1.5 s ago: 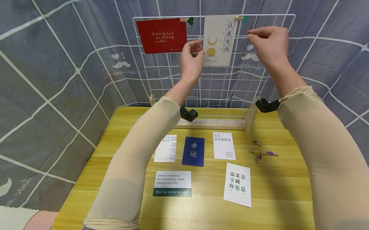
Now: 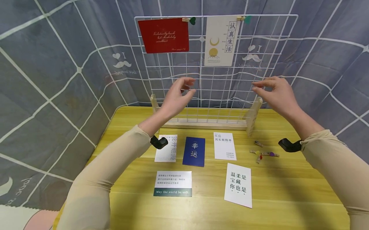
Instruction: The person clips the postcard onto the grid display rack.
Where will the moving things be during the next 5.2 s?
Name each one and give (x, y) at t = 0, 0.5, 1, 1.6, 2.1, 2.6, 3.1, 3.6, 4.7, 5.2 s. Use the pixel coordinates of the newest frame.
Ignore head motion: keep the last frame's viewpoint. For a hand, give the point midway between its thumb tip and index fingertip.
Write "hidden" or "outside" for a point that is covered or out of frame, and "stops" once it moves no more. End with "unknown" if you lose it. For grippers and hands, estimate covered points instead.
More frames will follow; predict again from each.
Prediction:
left hand: (193, 85) (179, 110) (163, 129) (158, 142) (158, 147) unknown
right hand: (252, 86) (257, 111) (259, 132) (266, 144) (269, 151) (270, 152) (272, 149) (272, 149) (278, 149) (276, 149)

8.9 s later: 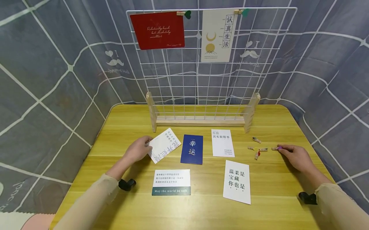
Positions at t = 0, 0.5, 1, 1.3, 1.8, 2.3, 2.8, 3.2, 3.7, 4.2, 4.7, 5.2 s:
white postcard with large lavender characters: (164, 145) (166, 141) (178, 128) (188, 121) (201, 112) (217, 97) (238, 75) (253, 60) (265, 46) (266, 42) (269, 39) (270, 37)
wooden clip with purple heart: (276, 148) (277, 146) (278, 139) (279, 122) (279, 94) (283, 63) (292, 41) (299, 30) (305, 20) (306, 15) (304, 14) (299, 13)
left hand: (149, 143) (153, 140) (164, 132) (174, 126) (189, 115) (202, 99) (221, 79) (233, 66) (244, 52) (246, 48) (249, 45) (249, 43)
right hand: (278, 147) (277, 148) (279, 139) (281, 124) (281, 96) (285, 65) (294, 44) (302, 33) (309, 25) (308, 19) (307, 16) (302, 16)

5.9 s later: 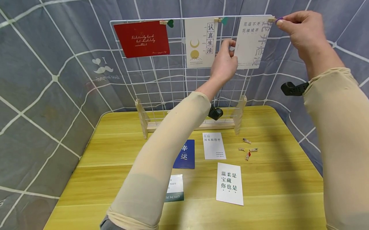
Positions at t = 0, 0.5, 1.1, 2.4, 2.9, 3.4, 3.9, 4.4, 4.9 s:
left hand: (234, 49) (235, 49) (232, 51) (223, 82) (212, 95) (199, 109) (190, 116) (179, 125) (176, 139)
right hand: (278, 21) (278, 20) (278, 19) (274, 48) (260, 75) (251, 100) (243, 115) (245, 126) (247, 135)

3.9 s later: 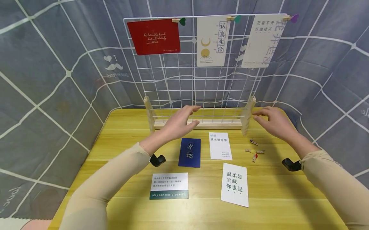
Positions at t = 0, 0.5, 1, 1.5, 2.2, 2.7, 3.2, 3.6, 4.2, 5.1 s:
left hand: (198, 114) (186, 124) (184, 137) (183, 149) (185, 153) unknown
right hand: (252, 116) (254, 127) (255, 136) (258, 143) (261, 146) (260, 147) (260, 147) (263, 145) (264, 146) (264, 150)

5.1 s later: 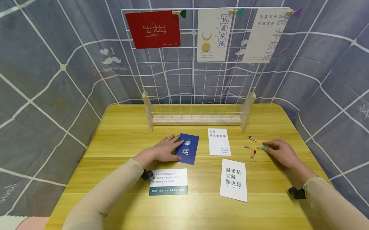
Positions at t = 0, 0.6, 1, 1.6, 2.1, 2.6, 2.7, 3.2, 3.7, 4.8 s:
dark blue postcard: (187, 149) (186, 148) (184, 147) (184, 146) (186, 144) (187, 143) (187, 143) (183, 142) (181, 142) (176, 135)
wooden clip with light blue heart: (262, 148) (262, 148) (261, 148) (261, 148) (260, 148) (258, 147) (258, 147) (259, 147) (260, 146) (259, 124)
left hand: (181, 149) (180, 148) (179, 149) (179, 148) (180, 147) (179, 143) (179, 141) (174, 138) (171, 138) (163, 133)
right hand: (263, 146) (262, 145) (262, 146) (262, 145) (261, 146) (260, 147) (260, 147) (260, 146) (260, 148) (261, 125)

